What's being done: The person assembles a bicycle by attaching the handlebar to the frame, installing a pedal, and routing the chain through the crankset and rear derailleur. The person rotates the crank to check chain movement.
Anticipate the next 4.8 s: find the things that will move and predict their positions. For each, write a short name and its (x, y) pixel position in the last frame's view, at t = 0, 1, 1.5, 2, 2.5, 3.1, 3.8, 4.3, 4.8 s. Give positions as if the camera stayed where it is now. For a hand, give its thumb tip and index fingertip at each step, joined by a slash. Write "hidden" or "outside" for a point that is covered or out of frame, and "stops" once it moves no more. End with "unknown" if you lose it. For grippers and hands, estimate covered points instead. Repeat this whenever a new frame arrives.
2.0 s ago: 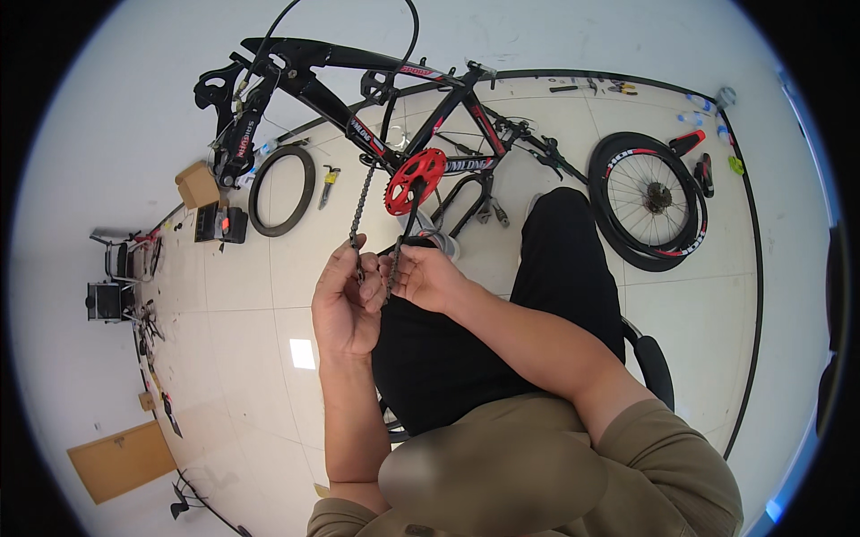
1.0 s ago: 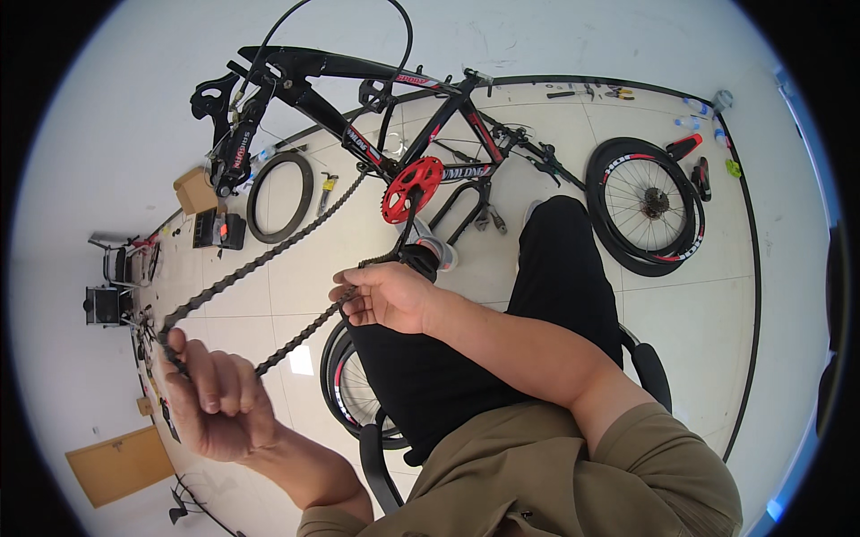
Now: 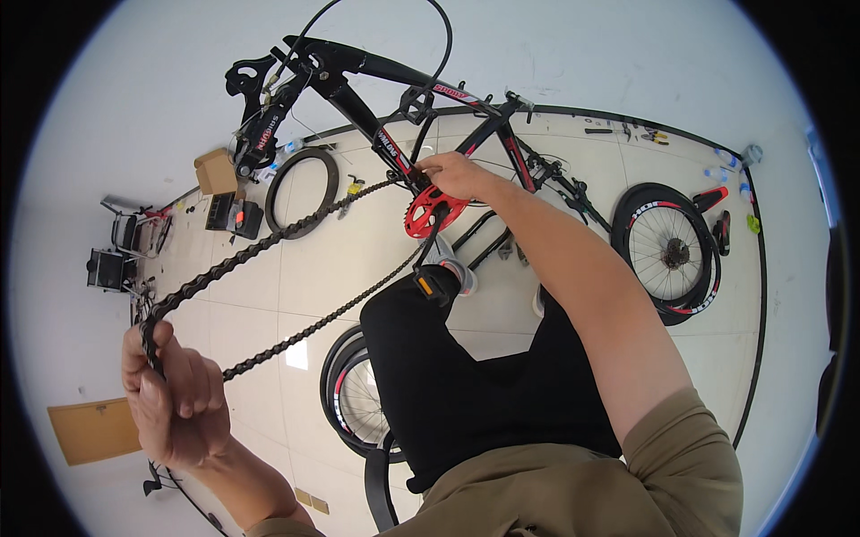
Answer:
bicycle chain: (262, 246) (303, 232) (330, 197) (339, 189) (343, 192) (359, 194) (377, 199) (333, 191) (319, 198)
black bicycle frame with red crankset: (399, 156) (399, 156) (399, 156) (399, 156) (399, 156) (402, 158) (410, 152) (416, 148) (359, 143)
left hand: (141, 375)/(152, 311) (213, 139)/(220, 145) (211, 84)/(224, 86) (235, 62)/(246, 55) (238, 102)/(245, 88) (246, 97)/(242, 79) (192, 107)/(201, 95) (215, 109)/(219, 96) (270, 105)/(280, 99)
right hand: (433, 176)/(415, 169) (479, 146)/(477, 147) (480, 152)/(477, 155) (486, 157)/(481, 159) (496, 160)/(489, 163) (488, 187)/(488, 178) (476, 189)/(475, 189) (483, 198)/(485, 188) (401, 132)/(376, 121)

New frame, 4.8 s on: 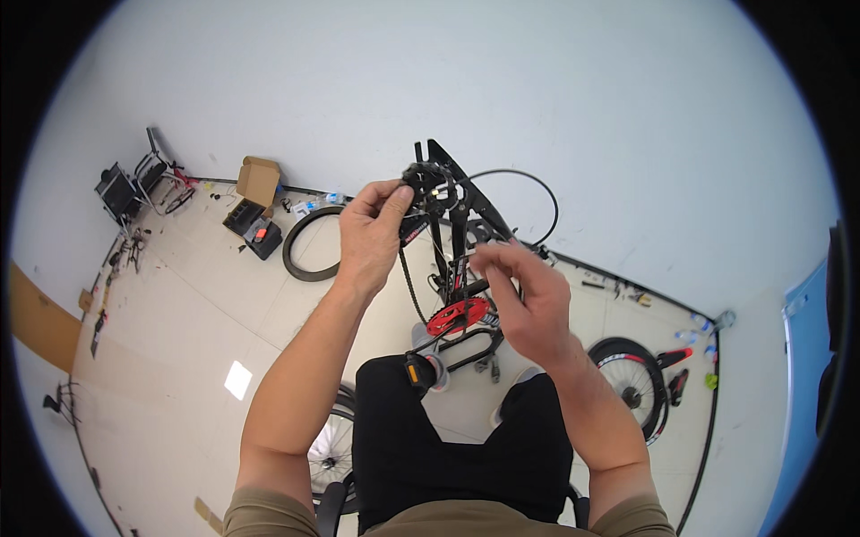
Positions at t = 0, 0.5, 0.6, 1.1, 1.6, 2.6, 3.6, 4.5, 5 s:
bicycle chain: (407, 275) (426, 185) (427, 186) (433, 186) (413, 188) (421, 211) (418, 208) (422, 212) (422, 214)
black bicycle frame with red crankset: (457, 255) (440, 260) stops
left hand: (407, 191)/(411, 189) (423, 195)/(429, 193) (416, 197)/(426, 195) (409, 207)/(420, 210) (401, 213)/(398, 213) (386, 242)/(392, 236) (392, 241)/(394, 228) (408, 264)/(414, 243) (405, 265)/(411, 243)
right hand: (492, 265)/(482, 251) (456, 186)/(449, 178) (461, 184)/(452, 178) (460, 163)/(460, 166) (443, 162)/(441, 166) (479, 180)/(443, 172) (477, 177)/(446, 167) (477, 183)/(453, 173) (478, 185)/(455, 173)

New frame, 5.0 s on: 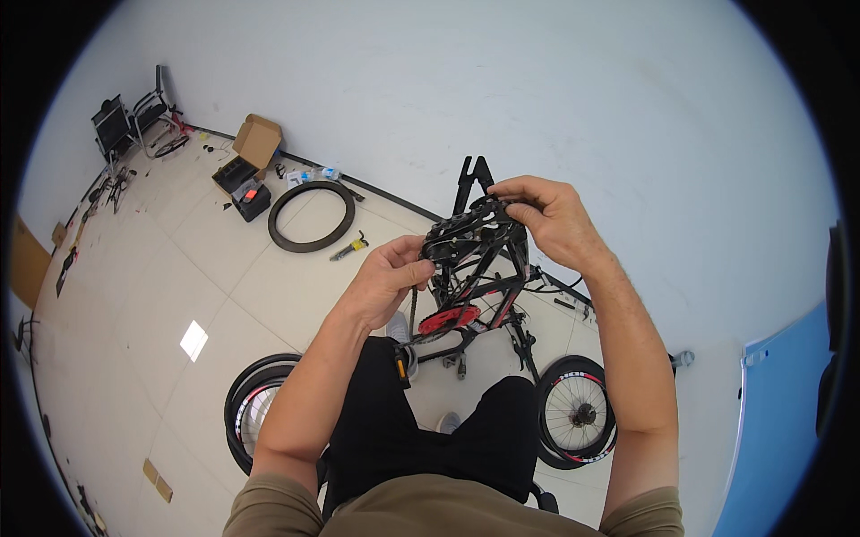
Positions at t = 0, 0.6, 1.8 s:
bicycle chain: (456, 222) (456, 221) (441, 245)
left hand: (431, 264)/(436, 244) (431, 260)/(437, 242) (445, 279)/(440, 254)
right hand: (512, 208)/(494, 192) (511, 212)/(494, 197) (475, 204)/(452, 202)

